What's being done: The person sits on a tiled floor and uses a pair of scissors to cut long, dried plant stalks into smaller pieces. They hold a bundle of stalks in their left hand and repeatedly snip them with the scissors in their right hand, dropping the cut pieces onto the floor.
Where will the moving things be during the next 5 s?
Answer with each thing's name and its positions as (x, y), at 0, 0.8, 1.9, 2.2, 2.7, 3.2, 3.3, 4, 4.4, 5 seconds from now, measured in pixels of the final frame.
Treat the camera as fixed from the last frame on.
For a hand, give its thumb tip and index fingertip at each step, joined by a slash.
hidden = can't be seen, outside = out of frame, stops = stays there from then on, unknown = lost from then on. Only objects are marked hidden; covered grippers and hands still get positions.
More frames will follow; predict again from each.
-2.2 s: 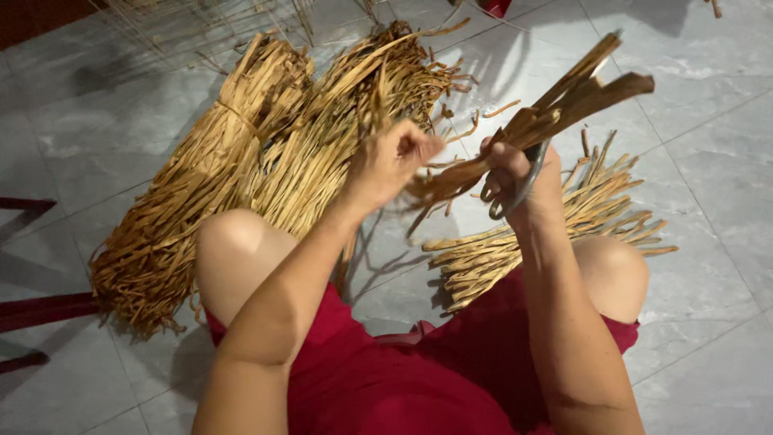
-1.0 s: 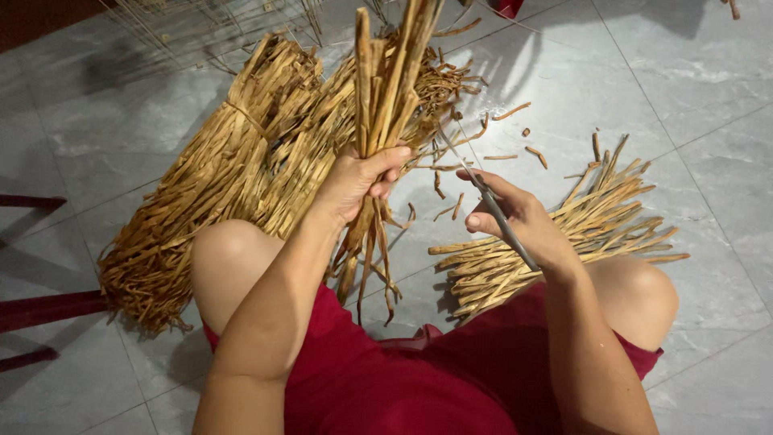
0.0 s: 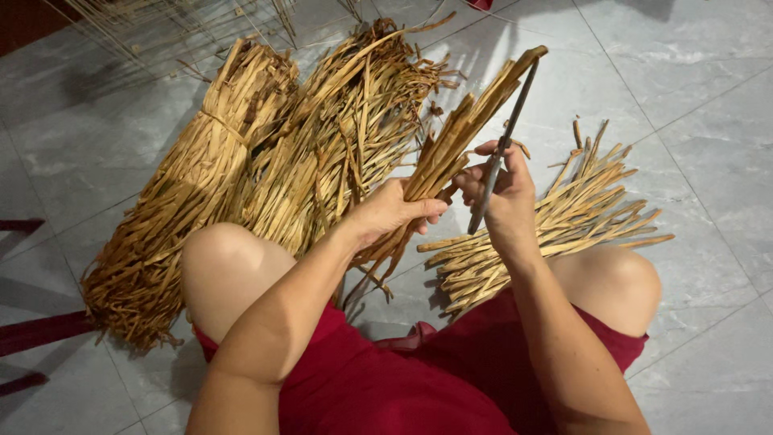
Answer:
metal scissors: (502, 145) (511, 134) (524, 147) (499, 166) (568, 134) (494, 181) (493, 178) (486, 156) (472, 175) (484, 175)
handful of dried stalks: (435, 175) (436, 180) (406, 178) (402, 184) (406, 188) (400, 198) (399, 198) (392, 189) (386, 198) (382, 189)
left hand: (443, 206)/(441, 204) (444, 205)/(448, 208) (421, 203)/(416, 188) (419, 204)/(414, 184) (418, 215)/(414, 201) (419, 220)/(420, 197) (419, 217)/(419, 195) (416, 200)/(414, 180) (418, 203)/(415, 191) (416, 178)/(420, 177)
right hand: (460, 178)/(482, 151) (462, 169)/(491, 138) (527, 181)/(528, 138) (511, 193)/(507, 155) (549, 162)/(554, 123) (499, 201)/(496, 162) (502, 193)/(500, 153) (480, 199)/(481, 151) (480, 205)/(484, 157) (493, 191)/(489, 154)

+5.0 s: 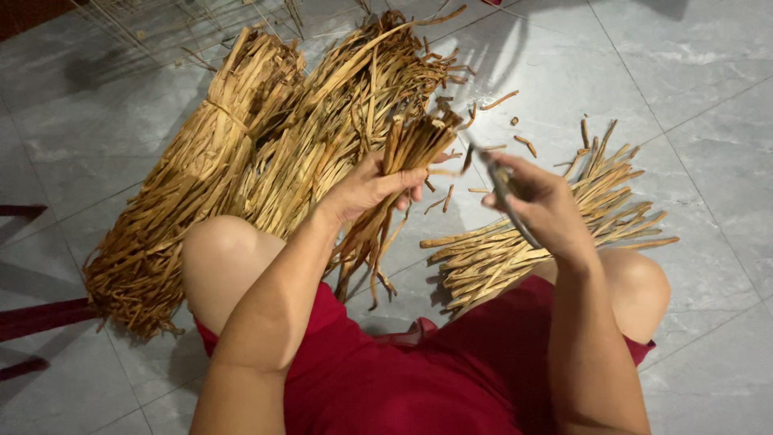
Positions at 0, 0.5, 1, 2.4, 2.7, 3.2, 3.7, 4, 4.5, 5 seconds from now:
metal scissors: (493, 172) (476, 180) (477, 175) (492, 171) (539, 137) (489, 125) (479, 132) (515, 111) (522, 136) (504, 151)
handful of dried stalks: (389, 184) (385, 185) (388, 183) (382, 175) (392, 172) (414, 169) (413, 183) (413, 187) (399, 183) (395, 179)
left hand: (424, 173)/(427, 172) (418, 157)/(415, 176) (408, 147)/(411, 177) (422, 153)/(416, 152) (430, 162)/(427, 155) (443, 174)/(448, 134) (437, 185)/(449, 149) (455, 206)/(449, 169) (430, 191)/(429, 178) (425, 181)/(431, 174)
right hand: (502, 188)/(498, 149) (476, 226)/(478, 176) (473, 218)/(479, 173) (486, 205)/(489, 166) (506, 176)/(525, 137) (455, 161)/(488, 118) (459, 152)/(478, 123) (484, 143)/(512, 107) (497, 177)/(505, 136) (485, 181)/(491, 143)

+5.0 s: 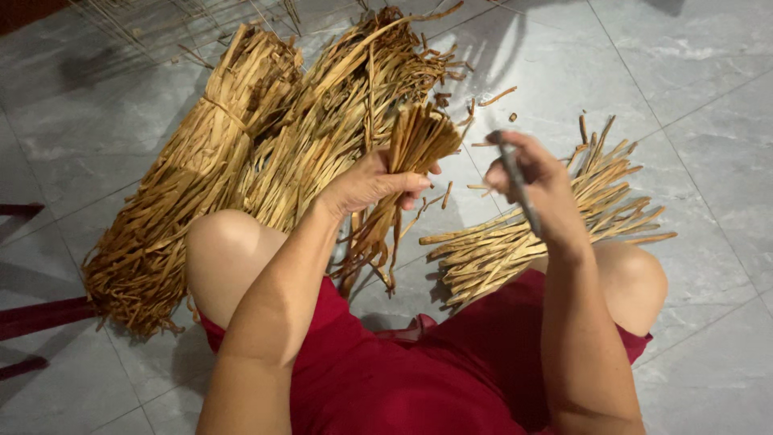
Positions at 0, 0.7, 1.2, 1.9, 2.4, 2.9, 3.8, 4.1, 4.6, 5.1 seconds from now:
metal scissors: (505, 151) (488, 170) (488, 127) (617, 126) (530, 200) (570, 193) (468, 214) (465, 214) (513, 196) (522, 197)
handful of dried stalks: (396, 179) (389, 175) (426, 190) (481, 170) (383, 159) (362, 161) (368, 178) (371, 180) (379, 188) (400, 204)
left hand: (426, 180)/(432, 173) (419, 158)/(431, 163) (453, 181)/(451, 168) (455, 170)/(507, 191) (361, 104)/(366, 113) (362, 100)/(375, 85) (380, 183)/(396, 184) (394, 190)/(393, 199) (381, 193)/(383, 215) (391, 215)/(394, 230)
right hand: (486, 181)/(491, 143) (479, 206)/(480, 174) (443, 185)/(481, 124) (526, 140)/(591, 114) (472, 235)/(489, 194) (540, 200)/(557, 176) (457, 254)/(470, 204) (455, 256)/(467, 208) (490, 233)/(498, 194) (507, 234)/(508, 190)

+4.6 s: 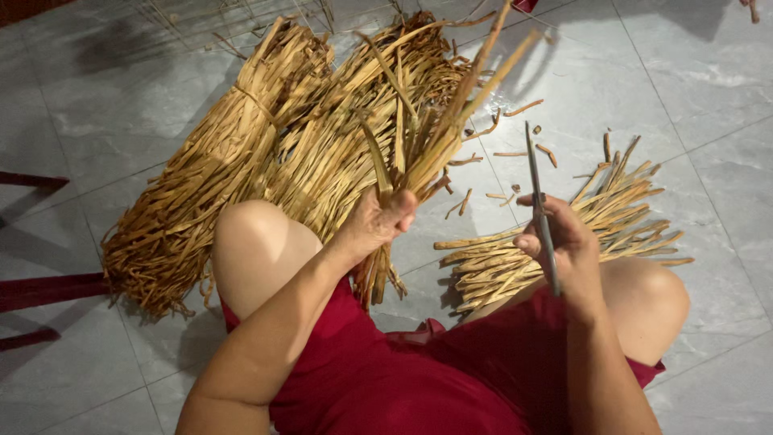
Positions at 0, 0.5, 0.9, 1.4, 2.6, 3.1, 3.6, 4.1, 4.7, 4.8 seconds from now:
metal scissors: (539, 205) (549, 207) (574, 204) (501, 223) (573, 201) (553, 197) (595, 199) (512, 249) (511, 244) (508, 240)
handful of dried stalks: (405, 187) (424, 205) (409, 201) (413, 203) (414, 246) (414, 281) (411, 251) (407, 220) stops
left hand: (407, 192)/(405, 214) (415, 215)/(416, 230) (406, 207)/(402, 229) (414, 211)/(407, 230) (420, 266)/(420, 244) (424, 303)/(435, 280) (419, 268)/(418, 247) (412, 233)/(412, 205) (411, 233)/(422, 195) (411, 233)/(423, 194)
right hand: (513, 241)/(523, 202) (531, 244)/(534, 199) (548, 237)/(552, 207) (489, 264)/(506, 217) (558, 238)/(557, 200) (552, 237)/(541, 197) (585, 239)/(570, 202) (515, 290)/(502, 246) (508, 275)/(497, 242) (506, 273)/(496, 242)

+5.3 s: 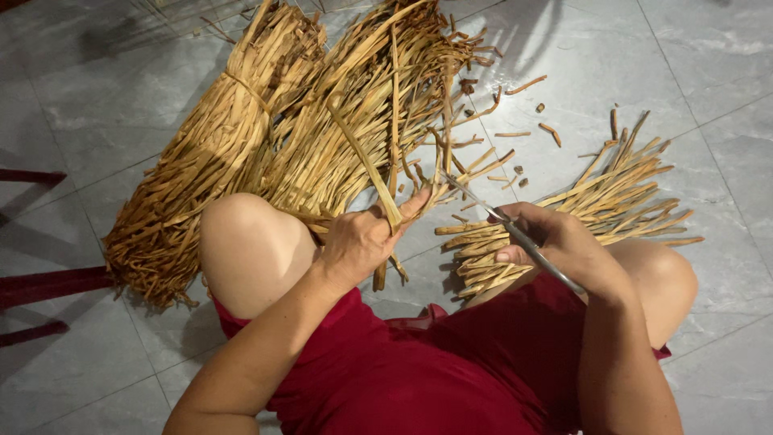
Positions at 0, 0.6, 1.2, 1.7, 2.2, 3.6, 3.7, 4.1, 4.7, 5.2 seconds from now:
metal scissors: (505, 222) (542, 205) (514, 195) (509, 189) (553, 168) (501, 205) (490, 215) (493, 190) (492, 201) (503, 183)
handful of dried stalks: (401, 211) (405, 224) (408, 237) (413, 281) (387, 202) (338, 156) (339, 159) (348, 158) (312, 151) (314, 154)
left hand: (411, 221)/(428, 193) (417, 242)/(433, 206) (402, 244)/(425, 229) (420, 293)/(435, 271) (375, 212)/(390, 177) (305, 163)/(336, 148) (308, 167)/(336, 147) (321, 171)/(344, 154) (283, 140)/(318, 140) (286, 147)/(322, 152)
right hand: (499, 259)/(495, 222) (528, 231)/(528, 208) (509, 220)/(501, 208) (484, 209)/(492, 170) (518, 195)/(545, 162) (509, 245)/(485, 213) (494, 239)/(468, 217) (480, 207)/(471, 189) (486, 220)/(470, 206) (495, 192)/(477, 187)

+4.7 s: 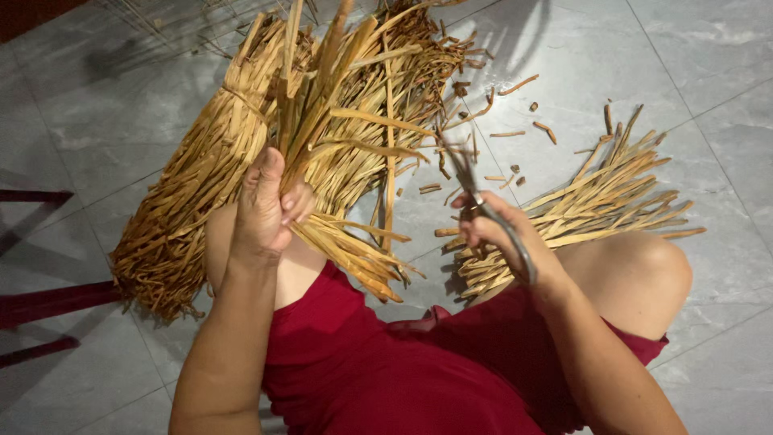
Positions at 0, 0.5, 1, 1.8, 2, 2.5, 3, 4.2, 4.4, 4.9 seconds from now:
metal scissors: (477, 203) (488, 185) (433, 214) (499, 165) (499, 164) (435, 174) (508, 140) outside outside (619, 127)
handful of dried stalks: (300, 163) (302, 166) (291, 168) (279, 162) (278, 162) (329, 162) (486, 162) (611, 225) (593, 221) (593, 221)
left hand: (269, 154)/(303, 152) (272, 161)/(308, 164) (254, 166)/(304, 160) (245, 152)/(292, 151) (244, 153)/(294, 152) (303, 131)/(327, 165) (476, 193)/(438, 127) (572, 248)/(582, 220) (525, 257)/(526, 238) (460, 216)/(448, 200)
right hand: (472, 222)/(457, 209) (480, 195)/(464, 190) (433, 217)/(418, 220) (478, 174)/(479, 157) (482, 175)/(481, 165) (403, 227)/(419, 172) (475, 154)/(490, 133) outside outside (630, 128)/(601, 121)

